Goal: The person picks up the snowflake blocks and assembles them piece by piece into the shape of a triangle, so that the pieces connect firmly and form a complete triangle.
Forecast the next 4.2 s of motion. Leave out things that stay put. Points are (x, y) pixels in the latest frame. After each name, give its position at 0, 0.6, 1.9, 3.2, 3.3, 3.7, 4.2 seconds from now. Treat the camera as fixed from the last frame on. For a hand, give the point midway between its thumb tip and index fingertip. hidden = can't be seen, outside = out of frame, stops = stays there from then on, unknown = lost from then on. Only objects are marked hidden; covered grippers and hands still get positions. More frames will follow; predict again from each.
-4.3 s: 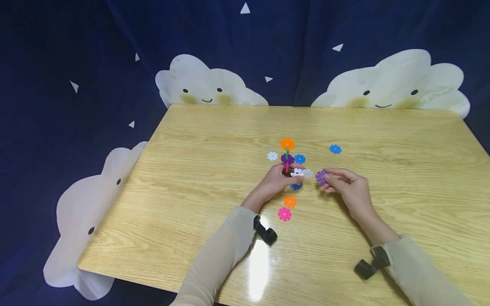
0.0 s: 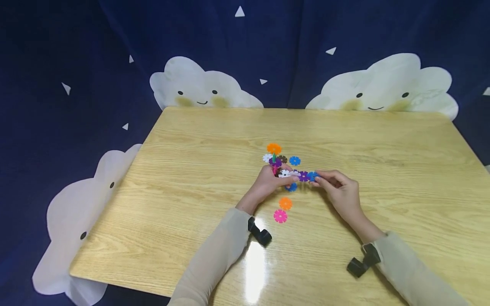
multicolored snowflake block assembly: (277, 168) (262, 164) (259, 165) (261, 165) stops
purple snowflake block: (303, 176) (289, 170) (285, 169) (286, 170) stops
blue snowflake block: (312, 176) (299, 169) (295, 170) stops
blue snowflake block: (295, 161) (295, 161) (308, 165) (307, 172) stops
left hand: (298, 176) (283, 169) (279, 170) (280, 170) (280, 170) stops
right hand: (319, 177) (315, 174) (311, 162) (310, 168) stops

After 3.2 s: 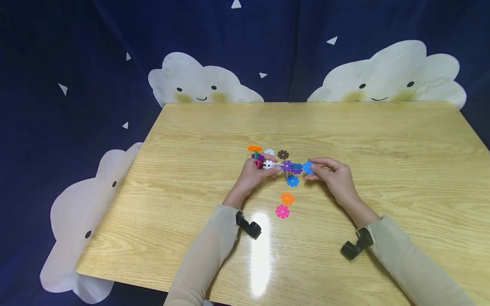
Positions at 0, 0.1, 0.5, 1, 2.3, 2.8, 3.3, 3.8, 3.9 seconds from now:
multicolored snowflake block assembly: (262, 162) (262, 161) (262, 162) (263, 164) (262, 158) (265, 160) (269, 169) (273, 174) (274, 174)
purple snowflake block: (287, 166) (287, 166) (288, 168) (288, 169) (287, 165) (293, 165) (296, 182) (298, 191) (299, 191)
blue snowflake block: (297, 167) (297, 167) (297, 168) (297, 170) (296, 166) (304, 164) (306, 183) (309, 194) (310, 194)
blue snowflake block: (309, 167) (309, 167) (306, 168) (305, 169) (307, 167) (315, 164) (317, 186) (320, 198) (321, 198)
purple snowflake block: (296, 171) (296, 171) (296, 171) (296, 171) (296, 171) (296, 169) (301, 158) (297, 155) (297, 154)
left hand: (281, 166) (281, 166) (282, 168) (283, 169) (264, 144) (263, 143) (272, 148) (278, 148) (279, 149)
right hand: (311, 163) (311, 163) (309, 165) (308, 165) (306, 162) (301, 171) (303, 156) (300, 154) (299, 153)

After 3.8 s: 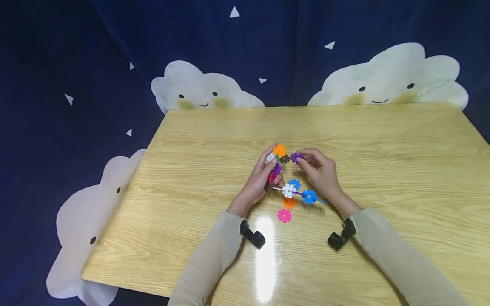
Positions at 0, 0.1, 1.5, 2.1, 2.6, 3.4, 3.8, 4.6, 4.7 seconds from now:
multicolored snowflake block assembly: (273, 178) (274, 178) (273, 180) (266, 183) (268, 187) (270, 191) (272, 192) (267, 190) (266, 190)
purple snowflake block: (299, 194) (299, 194) (299, 197) (292, 195) (295, 199) (296, 205) (298, 207) (292, 204) (292, 203)
blue snowflake block: (309, 197) (310, 197) (310, 199) (303, 196) (305, 200) (307, 207) (309, 209) (302, 205) (302, 205)
blue snowflake block: (321, 201) (322, 201) (321, 203) (315, 198) (317, 204) (318, 210) (320, 211) (313, 207) (313, 208)
purple snowflake block: (296, 158) (296, 157) (287, 157) (277, 160) (278, 161) (282, 164) (282, 166) (277, 164) (277, 164)
blue snowflake block: (294, 184) (294, 184) (294, 184) (295, 181) (298, 165) (291, 165) (289, 166) (284, 164) (284, 164)
left hand: (278, 152) (279, 153) (278, 155) (271, 157) (275, 158) (278, 161) stops
right hand: (300, 157) (299, 157) (295, 157) (295, 181) (300, 162) (294, 161) stops

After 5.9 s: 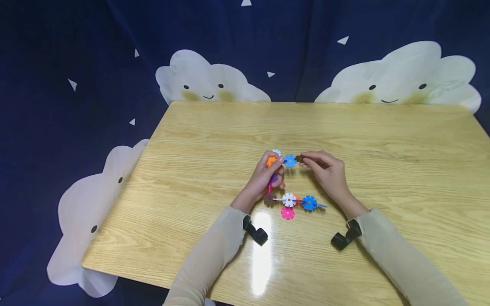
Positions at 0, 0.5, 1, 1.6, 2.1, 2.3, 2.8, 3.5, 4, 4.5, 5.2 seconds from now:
multicolored snowflake block assembly: (272, 188) (274, 188) (272, 187) (263, 186) (264, 186) (263, 185) (265, 186) (271, 188) (261, 183) (258, 183) (261, 186)
purple snowflake block: (299, 201) (303, 199) (300, 199) (292, 196) (292, 196) (292, 195) (292, 196) (300, 198) (289, 191) (286, 192) (289, 198)
blue snowflake block: (309, 203) (314, 199) (312, 200) (303, 197) (303, 197) (303, 196) (303, 197) (310, 198) (300, 191) (297, 193) (299, 199)
blue snowflake block: (321, 206) (326, 201) (324, 202) (315, 198) (315, 199) (314, 197) (314, 199) (323, 200) (311, 191) (309, 194) (311, 200)
purple snowflake block: hidden (284, 161) (281, 160) (272, 158) (273, 158) (272, 158) (274, 159) (279, 161) (267, 155) (265, 155) (270, 159)
blue snowflake block: (289, 161) (290, 161) (289, 160) (279, 157) (279, 157) (279, 157) (280, 158) (285, 160) (274, 154) (273, 153) (277, 157)
brown snowflake block: (300, 159) (299, 160) (299, 157) (290, 155) (290, 156) (288, 155) (290, 157) (295, 159) (282, 151) (281, 150) (287, 156)
white snowflake block: (276, 153) (276, 153) (276, 153) (276, 153) (288, 152) (297, 155) (304, 157) (303, 157) (292, 148) (291, 147) (297, 154)
orange snowflake block: (297, 199) (297, 199) (297, 199) (297, 199) (297, 199) (297, 199) (297, 199) (297, 199) (297, 199) (297, 199) (311, 163)
left hand: (284, 159) (283, 159) (281, 158) (271, 155) (272, 155) (271, 155) (273, 155) (279, 159) (267, 153) (265, 152) (270, 156)
right hand: (306, 158) (306, 160) (304, 158) (283, 155) (288, 154) (292, 154) (307, 152) (306, 153) (311, 157) (297, 198) (314, 162)

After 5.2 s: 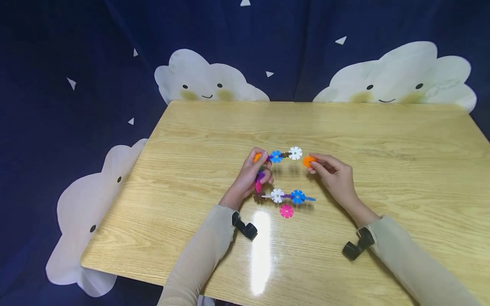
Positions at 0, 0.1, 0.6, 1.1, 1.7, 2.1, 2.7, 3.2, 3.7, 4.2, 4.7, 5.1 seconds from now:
purple snowflake block: (287, 196) (287, 197) (286, 200) (286, 201) (291, 196) (293, 193) (287, 184) (288, 187) (288, 190) (290, 195) stops
blue snowflake block: (298, 197) (298, 198) (296, 202) (296, 202) (301, 196) (304, 194) (297, 183) (298, 185) (298, 189) (299, 196) stops
blue snowflake block: (309, 199) (309, 201) (309, 204) (308, 205) (313, 196) (316, 194) (309, 182) (310, 185) (310, 189) (311, 197) stops
brown snowflake block: (286, 155) (286, 156) (287, 158) (288, 159) (288, 161) (287, 157) (277, 149) (279, 150) (280, 152) (285, 157) stops
white snowflake block: (296, 153) (296, 154) (297, 156) (298, 158) (298, 161) (298, 157) (285, 146) (287, 148) (289, 150) (295, 157) stops
orange snowflake block: (309, 162) (311, 157) (310, 156) (309, 158) (307, 160) (309, 156) (296, 143) (298, 145) (300, 147) (306, 156) (308, 159) (307, 160)
pink snowflake block: (286, 211) (286, 211) (286, 211) (286, 211) (286, 211) (286, 211) (286, 211) (286, 209) (303, 186) (320, 163) stops
right hand: (312, 161) (315, 158) (315, 157) (315, 157) (312, 160) (313, 155) (301, 186) (287, 211) (303, 186) (323, 160) stops

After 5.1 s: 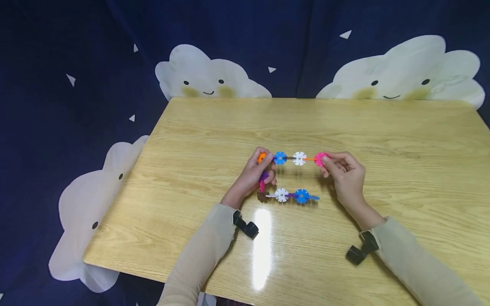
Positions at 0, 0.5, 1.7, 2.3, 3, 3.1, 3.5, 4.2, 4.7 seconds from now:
multicolored snowflake block assembly: (263, 184) (266, 183) (290, 178) (296, 184) (300, 192) (299, 194) (300, 197) (301, 200) (297, 203)
purple snowflake block: (292, 196) (295, 191) (315, 160) (311, 160) (309, 165) (306, 166) hidden hidden hidden
blue snowflake block: (302, 196) (306, 191) (320, 152) (311, 151) (306, 155) (303, 157) (300, 160) (297, 163) (296, 166)
blue snowflake block: (314, 198) (318, 191) (326, 144) (311, 139) (304, 144) (301, 145) (297, 150) (294, 153) (292, 157)
purple snowflake block: (273, 158) (271, 155) (270, 159) (271, 169) (273, 182) (273, 184) (274, 190) (273, 194) (270, 195)
blue snowflake block: (280, 158) (278, 153) (273, 150) (268, 163) (275, 172) (275, 175) (276, 180) (275, 184) (272, 185)
brown snowflake block: (289, 158) (288, 152) (276, 140) (269, 155) hidden hidden hidden hidden hidden
white snowflake block: (299, 158) (298, 150) (279, 132) (269, 145) (276, 153) (277, 156) (280, 161) (277, 165) (274, 165)
orange snowflake block: (310, 159) (308, 150) (284, 123) (269, 136) (278, 144) (279, 146) (283, 152) (280, 155) (279, 158)
pink snowflake block: (321, 160) (319, 149) (288, 114) (269, 126) (279, 134) (280, 137) (286, 143) (283, 146) (284, 149)
left hand: (274, 157) (271, 153) (272, 149) (277, 152) (277, 146) (278, 147) (283, 150) stops
right hand: (325, 156) (334, 147) (328, 147) (312, 145) (307, 147) (305, 148) (300, 153) (296, 155) (295, 159)

